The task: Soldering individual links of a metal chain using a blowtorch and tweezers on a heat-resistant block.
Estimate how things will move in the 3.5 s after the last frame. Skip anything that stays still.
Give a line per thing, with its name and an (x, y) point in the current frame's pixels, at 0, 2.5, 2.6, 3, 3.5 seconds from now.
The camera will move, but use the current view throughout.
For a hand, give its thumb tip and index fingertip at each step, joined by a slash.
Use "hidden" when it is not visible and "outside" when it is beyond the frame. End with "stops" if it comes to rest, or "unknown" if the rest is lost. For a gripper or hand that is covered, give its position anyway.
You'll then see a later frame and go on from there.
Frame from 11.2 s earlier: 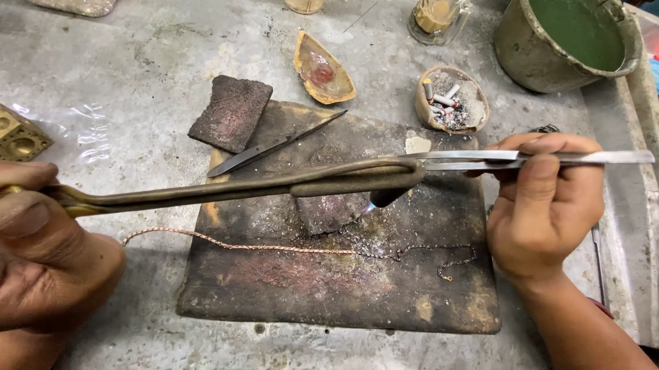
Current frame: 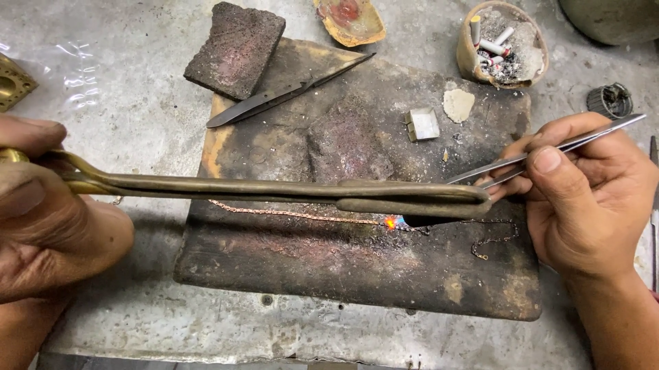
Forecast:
brass blowtorch with long neck: hidden (252, 192) (252, 191) (249, 188) (240, 168)
long steel tweezers: (544, 153) (544, 153) (544, 153) (544, 153) (573, 141)
right hand: (540, 151)/(537, 147) (541, 149)/(537, 148) (543, 148)/(537, 149) (542, 150)/(537, 147) (591, 137)/(586, 127)

